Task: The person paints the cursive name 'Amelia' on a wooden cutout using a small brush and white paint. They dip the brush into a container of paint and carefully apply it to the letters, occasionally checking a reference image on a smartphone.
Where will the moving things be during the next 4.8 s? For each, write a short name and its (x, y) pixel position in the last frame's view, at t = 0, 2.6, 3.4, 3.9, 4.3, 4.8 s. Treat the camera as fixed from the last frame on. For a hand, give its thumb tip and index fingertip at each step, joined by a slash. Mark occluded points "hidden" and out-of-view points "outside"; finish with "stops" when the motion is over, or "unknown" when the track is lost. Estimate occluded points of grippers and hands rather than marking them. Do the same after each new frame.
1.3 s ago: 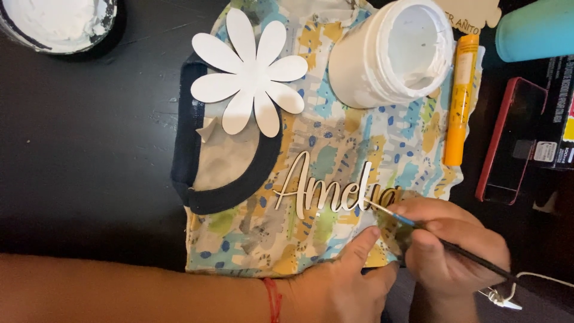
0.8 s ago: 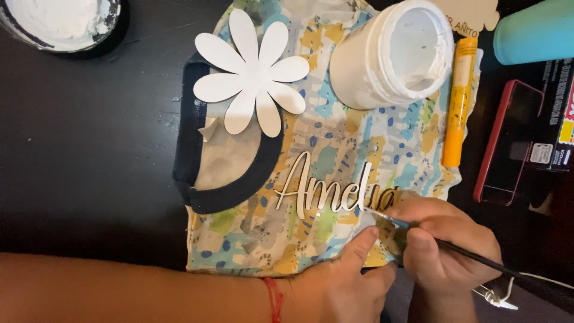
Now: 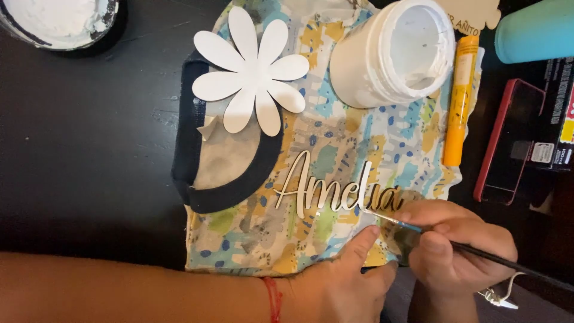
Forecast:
thin black paintbrush with blue band: (474, 250) (515, 101) (506, 101) outside outside (551, 272)
right hand: (432, 236)/(438, 229) (452, 70)/(456, 82) (452, 81)/(446, 79) (556, 92)/(568, 79) outside (473, 252)/(484, 245)

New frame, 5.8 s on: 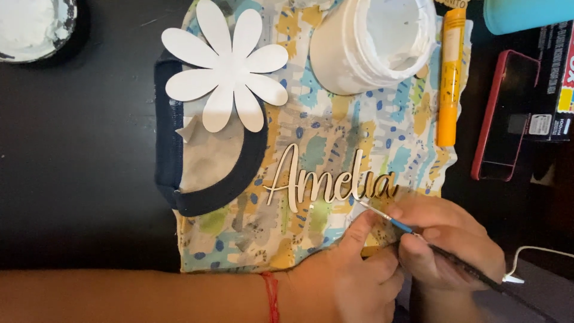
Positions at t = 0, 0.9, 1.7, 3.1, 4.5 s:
thin black paintbrush with blue band: (453, 258) (444, 249) (446, 249) (442, 251) (445, 245)
left hand: (385, 296)/(376, 291) (371, 287)/(386, 281) (373, 297)/(383, 285) (381, 291)/(391, 281) (378, 292)/(389, 282)
right hand: (406, 243)/(435, 239) (406, 235)/(437, 232) (398, 228)/(431, 228) (403, 228)/(433, 230) (406, 228)/(434, 225)

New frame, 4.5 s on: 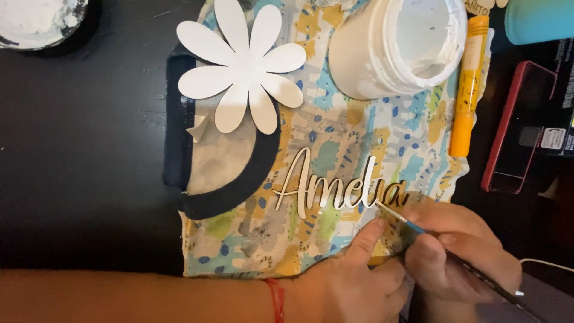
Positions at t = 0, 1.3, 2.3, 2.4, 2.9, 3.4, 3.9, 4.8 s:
thin black paintbrush with blue band: (462, 262) (469, 258) (481, 240) (479, 235) (484, 234) (470, 250) (488, 231) (468, 250)
left hand: (383, 301)/(394, 292) (382, 302)/(399, 289) (385, 280)/(392, 282) (385, 282)/(392, 282) (383, 289)/(380, 295) (385, 292)/(388, 289) (379, 293)/(384, 291) (385, 282)/(388, 288)
right hand: (421, 242)/(451, 240) (435, 240)/(463, 236) (444, 238)/(464, 224) (445, 234)/(462, 218) (443, 225)/(457, 214) (423, 226)/(438, 223) (448, 223)/(465, 217) (414, 221)/(430, 221)

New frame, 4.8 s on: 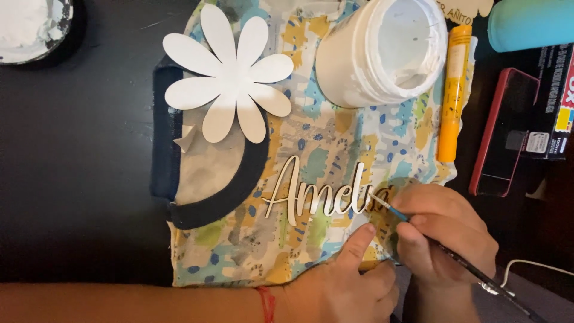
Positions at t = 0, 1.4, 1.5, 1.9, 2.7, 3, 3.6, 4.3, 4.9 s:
thin black paintbrush with blue band: (453, 255) (454, 254) (467, 249) (468, 240) (474, 246) (462, 257) (463, 242) (452, 237) (448, 238)
left hand: (376, 286)/(379, 292) (374, 291)/(376, 294) (376, 288)/(378, 295) (375, 288)/(378, 292) (376, 288)/(375, 291) (377, 287)/(377, 292) (379, 282)/(377, 290) (374, 270)/(382, 283) (380, 270)/(385, 282)
right hand: (400, 226)/(416, 226) (406, 231)/(415, 232) (423, 233)/(438, 227) (413, 216)/(420, 214) (433, 230)/(447, 227) (403, 230)/(409, 231) (425, 234)/(434, 218) (413, 230)/(444, 222) (414, 230)/(434, 219)

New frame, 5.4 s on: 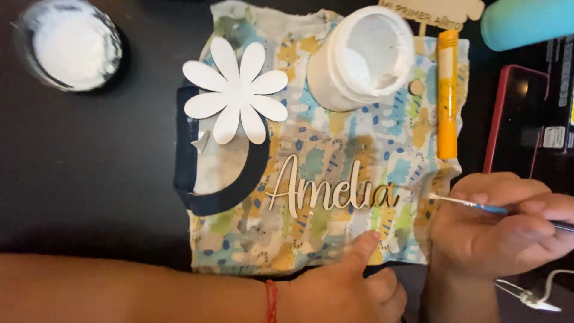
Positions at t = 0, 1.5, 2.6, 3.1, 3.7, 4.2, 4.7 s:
thin black paintbrush with blue band: (525, 216) (520, 247) (507, 286) (489, 294) (446, 302) (447, 313) (443, 310)
wooden cursive 'Amelia' cutout: (333, 191) (337, 185) (340, 189) (346, 197) (351, 208) stops
left hand: outside/(392, 311) (320, 235)/(323, 171) (300, 231)/(339, 181) (293, 226)/(348, 207) (312, 234)/(340, 230) (312, 237)/(337, 236) (307, 242)/(334, 236)
right hand: (541, 230)/(529, 213) (481, 237)/(461, 216) (479, 271)/(471, 255) (449, 273)/(445, 256) (404, 263)/(408, 251) (394, 256)/(399, 249) (391, 251)/(400, 251)

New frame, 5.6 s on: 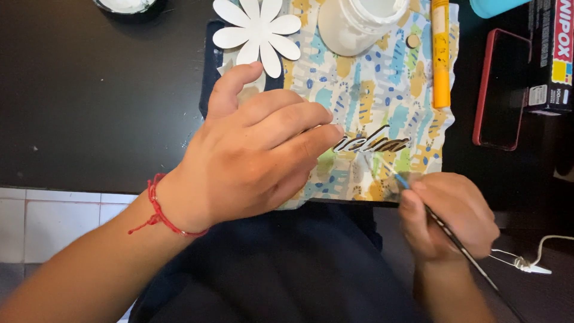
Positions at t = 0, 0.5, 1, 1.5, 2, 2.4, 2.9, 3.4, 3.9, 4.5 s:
thin black paintbrush with blue band: (444, 229) (427, 227) (428, 231) (450, 239) (463, 223) (490, 219) (512, 213) (489, 192) outside (504, 150)
wooden cursive 'Amelia' cutout: (350, 143) (349, 142) (348, 143) (346, 142) (347, 139) (355, 142) (361, 134) (368, 139) stops
left hand: (308, 137)/(331, 136) (309, 141)/(332, 135) (305, 136)/(329, 139) (305, 139)/(331, 139) (307, 133)/(332, 129) (307, 138)/(334, 129) (322, 141)/(340, 118) (327, 149)/(346, 114) (336, 145)/(342, 113) (319, 142)/(328, 122)
right hand: (409, 192)/(413, 188) (388, 181)/(392, 176) (385, 181)/(392, 182) (426, 211)/(429, 197) (443, 184)/(448, 180) (448, 196)/(454, 190) (457, 181)/(458, 177) (454, 175)/(458, 173) (572, 167)/(565, 171) (473, 140)/(522, 136)

